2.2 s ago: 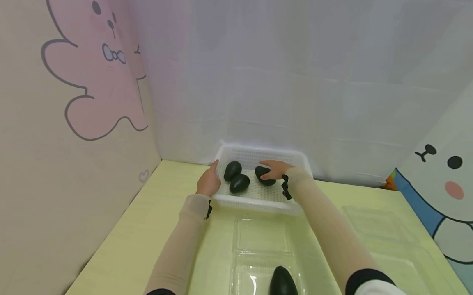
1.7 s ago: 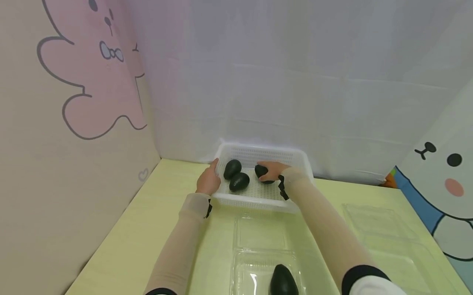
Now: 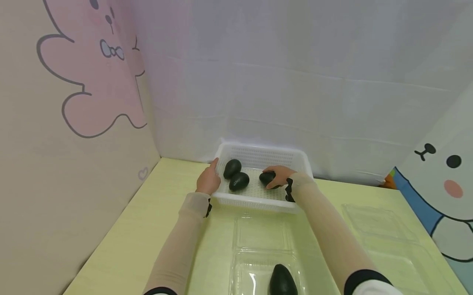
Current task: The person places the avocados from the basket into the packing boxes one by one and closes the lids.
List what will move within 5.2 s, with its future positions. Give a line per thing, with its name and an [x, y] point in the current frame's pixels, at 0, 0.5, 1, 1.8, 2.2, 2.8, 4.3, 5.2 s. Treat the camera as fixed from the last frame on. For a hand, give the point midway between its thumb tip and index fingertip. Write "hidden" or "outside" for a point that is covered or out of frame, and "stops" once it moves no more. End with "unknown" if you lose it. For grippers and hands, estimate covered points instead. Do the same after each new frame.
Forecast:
dark green avocado: [268, 179] [270, 179] [270, 177] [272, 174] [273, 172] [276, 172] [279, 174] [277, 177]
right hand: [263, 180] [265, 180] [265, 178] [267, 175] [268, 173] [270, 173] [273, 176] [271, 178]

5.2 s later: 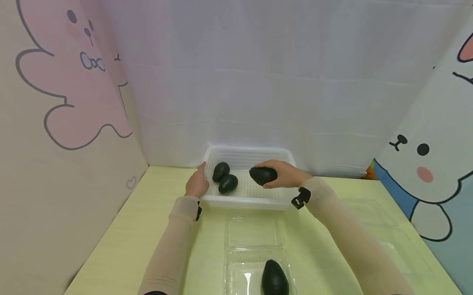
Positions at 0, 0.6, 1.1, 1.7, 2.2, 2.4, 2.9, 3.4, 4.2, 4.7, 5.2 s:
dark green avocado: [263, 175] [265, 178] [265, 182] [266, 188] [267, 193] [266, 195] [263, 201] [261, 210] [260, 219] [263, 227] [263, 235]
right hand: [257, 177] [259, 180] [258, 184] [261, 190] [262, 195] [261, 198] [258, 204] [256, 212] [255, 223] [258, 230] [258, 238]

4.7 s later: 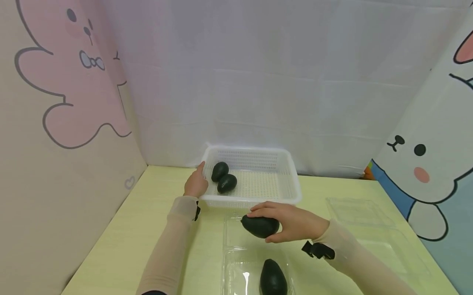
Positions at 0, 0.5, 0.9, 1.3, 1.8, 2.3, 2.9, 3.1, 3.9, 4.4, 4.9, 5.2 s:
dark green avocado: [261, 226] [261, 234] [260, 240] [259, 246] [259, 255] [258, 262] [257, 269] [257, 270] [254, 273] [253, 274] [253, 275] [247, 278]

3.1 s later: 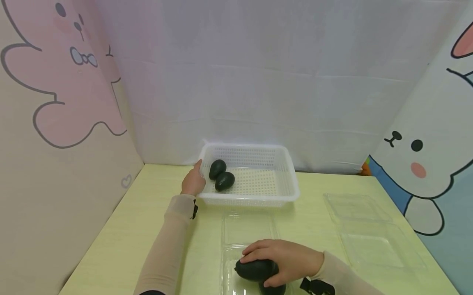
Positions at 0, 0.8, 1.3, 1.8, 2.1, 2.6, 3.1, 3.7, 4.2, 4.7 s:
dark green avocado: [256, 269] [252, 272] [251, 272] [251, 273] [246, 277] stops

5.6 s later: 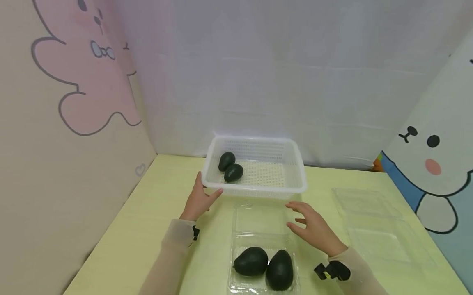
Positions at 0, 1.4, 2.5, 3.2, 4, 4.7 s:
clear plastic clamshell box: [262, 244] [262, 244] [263, 244] [263, 244] [263, 244] [263, 234]
left hand: [210, 180] [239, 205] [241, 207] [241, 212] [240, 212] [238, 201]
right hand: [285, 214] [282, 220] [283, 222] [284, 226] [286, 223] [288, 215]

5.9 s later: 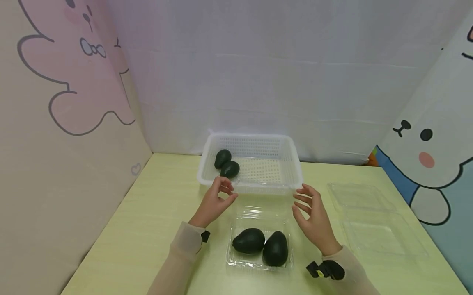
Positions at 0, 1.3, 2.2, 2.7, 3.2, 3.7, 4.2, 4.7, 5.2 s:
dark green avocado: [249, 241] [249, 238] [250, 236] [250, 237] [250, 236] [251, 233] [253, 226] stops
clear plastic clamshell box: [262, 226] [260, 236] [260, 239] [261, 239] [261, 237] [262, 232] [264, 225] stops
left hand: [233, 191] [231, 212] [233, 223] [232, 226] [232, 228] [233, 224] [237, 221] stops
right hand: [296, 195] [297, 220] [289, 235] [289, 235] [288, 231] [289, 224] [289, 217] [290, 216] [291, 220]

